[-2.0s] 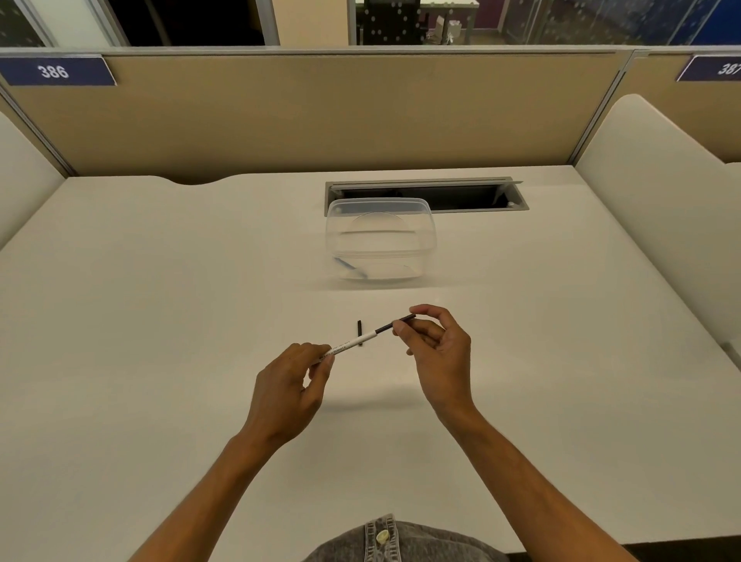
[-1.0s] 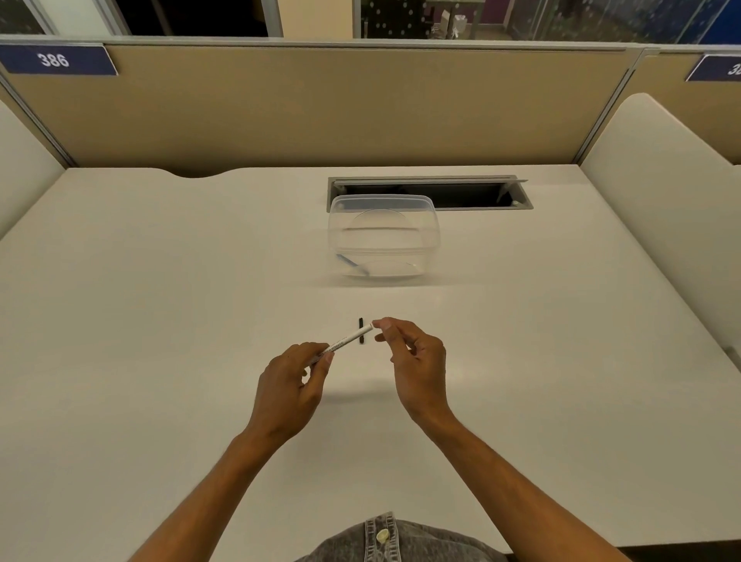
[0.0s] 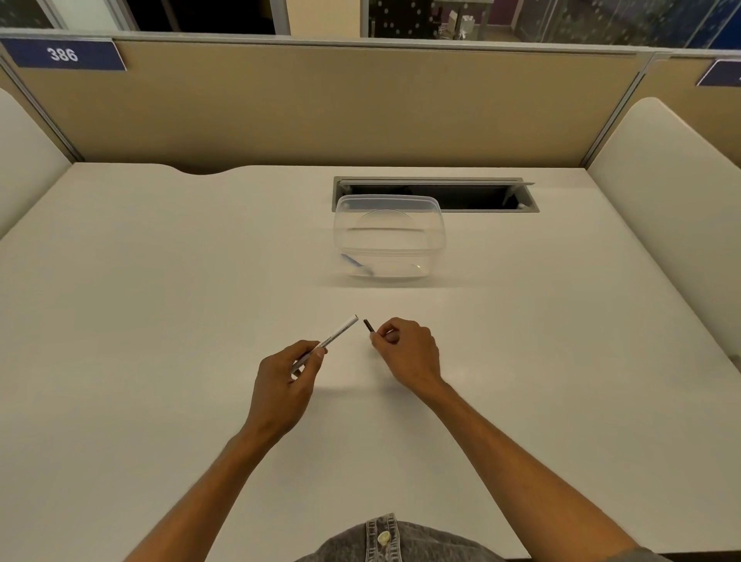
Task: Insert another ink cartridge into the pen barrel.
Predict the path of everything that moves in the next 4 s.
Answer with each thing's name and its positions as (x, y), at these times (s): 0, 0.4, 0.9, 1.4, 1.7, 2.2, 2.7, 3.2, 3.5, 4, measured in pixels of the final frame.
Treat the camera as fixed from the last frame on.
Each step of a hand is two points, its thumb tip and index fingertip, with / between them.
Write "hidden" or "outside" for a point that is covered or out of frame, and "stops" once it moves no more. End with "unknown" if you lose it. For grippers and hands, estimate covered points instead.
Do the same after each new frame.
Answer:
white pen barrel with black cap: (321, 344) (328, 342) (334, 337) (343, 336) (348, 337) (357, 340) (361, 337) (360, 336) (364, 340) (376, 338)
small black pen end cap: (372, 329) (401, 316) (402, 313) (410, 312) (416, 317) (425, 319) (431, 325) (433, 326) (435, 326) (442, 335)
left hand: (319, 349)/(327, 357) (326, 346)/(332, 349) (334, 342)/(336, 343) (341, 340)/(343, 339) (350, 342)/(349, 343) (370, 341)/(367, 338) (378, 341)/(371, 344) (378, 341)/(371, 340) (394, 343)/(384, 340) (404, 343)/(396, 339)
right hand: (374, 335)/(378, 339) (410, 319)/(407, 317) (414, 313)/(409, 311) (423, 310)/(419, 310) (427, 316)/(424, 313) (431, 319)/(426, 314) (429, 323)/(424, 322) (430, 333)/(426, 324) (433, 330)/(427, 322) (447, 317)/(446, 353)

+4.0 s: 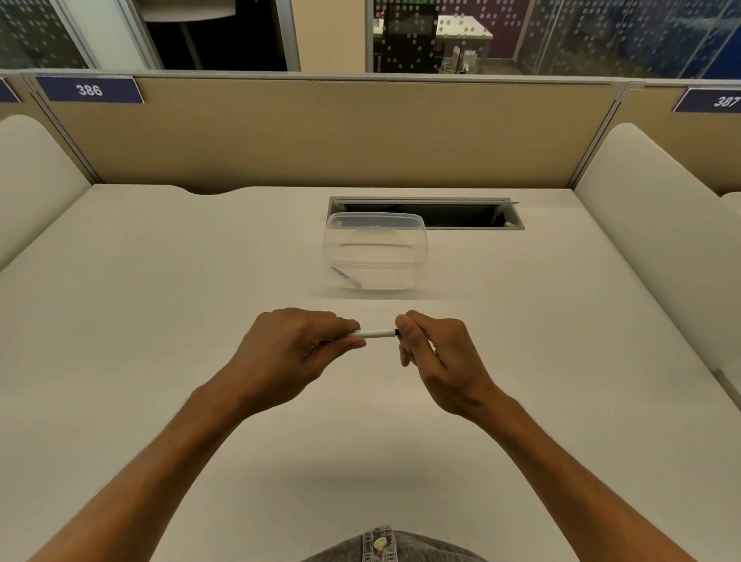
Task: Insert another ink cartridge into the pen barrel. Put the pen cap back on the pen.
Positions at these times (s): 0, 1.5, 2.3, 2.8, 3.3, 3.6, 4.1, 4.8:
white pen barrel with black cap: (338, 335) (329, 329) (326, 325) (326, 321) (333, 326) (326, 325) (332, 327) (324, 321)
left hand: (361, 338)/(359, 337) (357, 330)/(353, 333) (354, 328)/(351, 330) (358, 324)/(361, 322) (357, 331)/(352, 328) (359, 329)/(361, 331) (352, 336)/(344, 332) (357, 327)/(356, 330)
right hand: (403, 316)/(405, 351) (399, 322)/(395, 320) (395, 316)/(393, 327) (397, 308)/(400, 324) (397, 312)/(407, 344) (400, 313)/(403, 319) (392, 318)/(415, 347) (397, 309)/(403, 333)

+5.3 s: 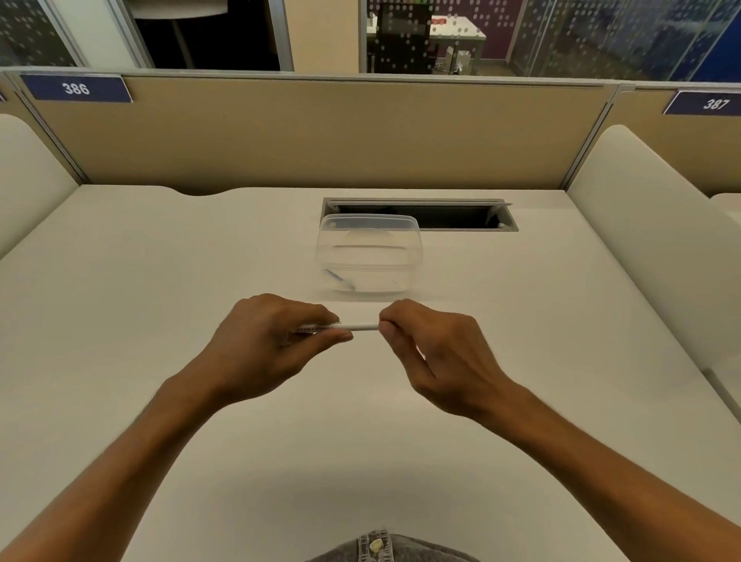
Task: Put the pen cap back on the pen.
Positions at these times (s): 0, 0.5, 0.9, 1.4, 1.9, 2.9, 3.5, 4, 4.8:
right hand: (385, 323)/(387, 336) (389, 307)/(399, 340) (384, 309)/(393, 336) (391, 313)/(399, 328) (389, 326)/(399, 347) (391, 320)/(405, 359) (394, 318)/(405, 351) (390, 326)/(394, 334) (387, 317)/(393, 344)

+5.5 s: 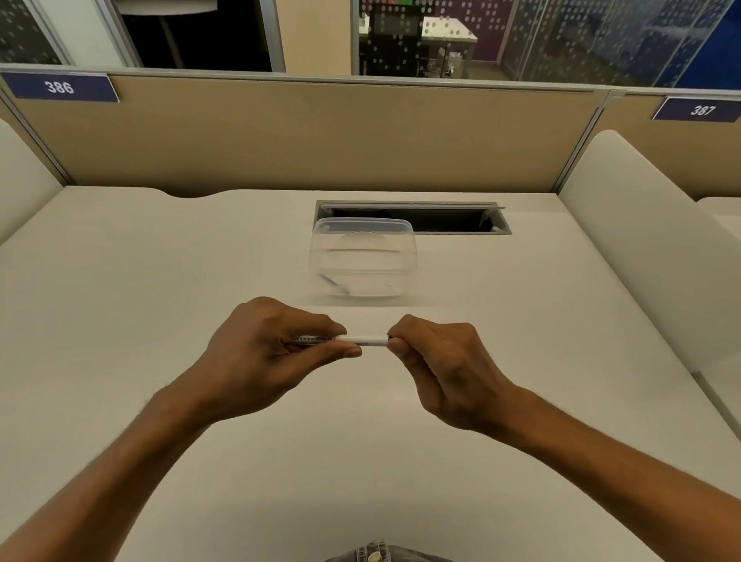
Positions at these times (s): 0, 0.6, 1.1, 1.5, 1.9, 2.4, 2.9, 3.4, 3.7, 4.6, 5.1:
white pen barrel with black cap: (316, 340) (334, 344) (320, 337) (333, 328) (329, 326) (321, 335) (325, 321) (319, 331) (320, 334) (323, 330) (327, 329)
small black pen end cap: hidden (395, 353) (396, 339) (396, 338) (396, 337) (396, 336) (393, 322) (397, 330) (401, 335) (397, 335) (394, 335)
left hand: (354, 346)/(355, 343) (357, 349)/(336, 345) (360, 344)/(357, 349) (366, 339)/(350, 339) (361, 338)/(347, 334) (360, 344)/(360, 348) (354, 332)/(340, 329) (356, 341)/(353, 343) (359, 344)/(358, 348) (359, 343)/(351, 342) (353, 345)/(335, 340)
right hand: (394, 328)/(396, 343) (395, 335)/(412, 371) (398, 335)/(401, 337) (404, 316)/(417, 353) (397, 315)/(404, 349) (397, 328)/(404, 332) (398, 310)/(402, 335) (397, 336)/(399, 325) (397, 336)/(403, 330) (401, 327)/(407, 343) (397, 314)/(418, 358)

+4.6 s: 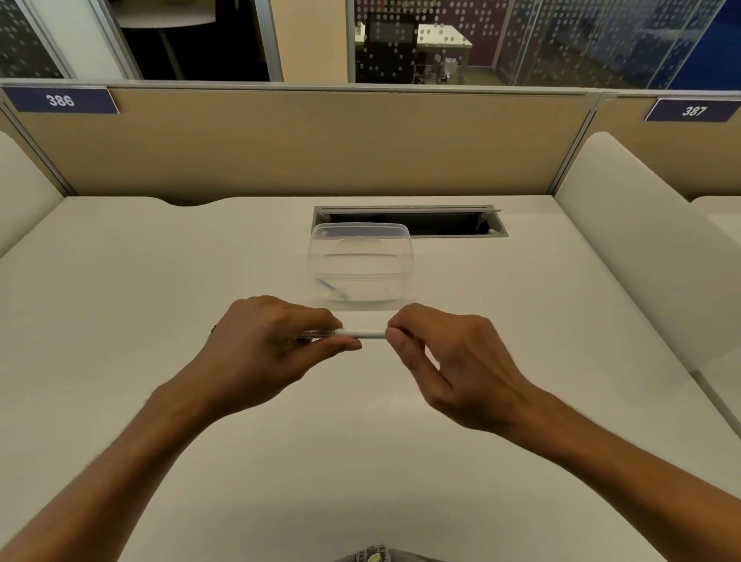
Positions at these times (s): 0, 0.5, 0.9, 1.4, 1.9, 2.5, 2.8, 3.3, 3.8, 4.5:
white pen barrel with black cap: (317, 334) (322, 333) (314, 340) (323, 339) (312, 346) (322, 344) (329, 353) (348, 377) (368, 375) (354, 372)
small black pen end cap: (390, 337) (388, 337) (385, 339) (387, 346) (382, 348) (392, 358) (396, 363) (396, 396) (396, 416) (356, 414)
left hand: (352, 346)/(345, 345) (347, 347)/(331, 344) (349, 350)/(345, 346) (346, 350)/(324, 344) (344, 356)/(341, 353) (349, 355)/(331, 348) (349, 364)/(341, 355) (348, 375)/(355, 374) (315, 377)/(299, 343) (301, 389)/(286, 359)
right hand: (394, 329)/(401, 345) (391, 316)/(411, 359) (389, 337)/(397, 346) (389, 327)/(409, 368) (385, 343)/(395, 358) (384, 334)/(400, 372) (369, 362)/(372, 360) (359, 377)/(358, 380) (370, 378)/(371, 384) (352, 370)/(359, 377)

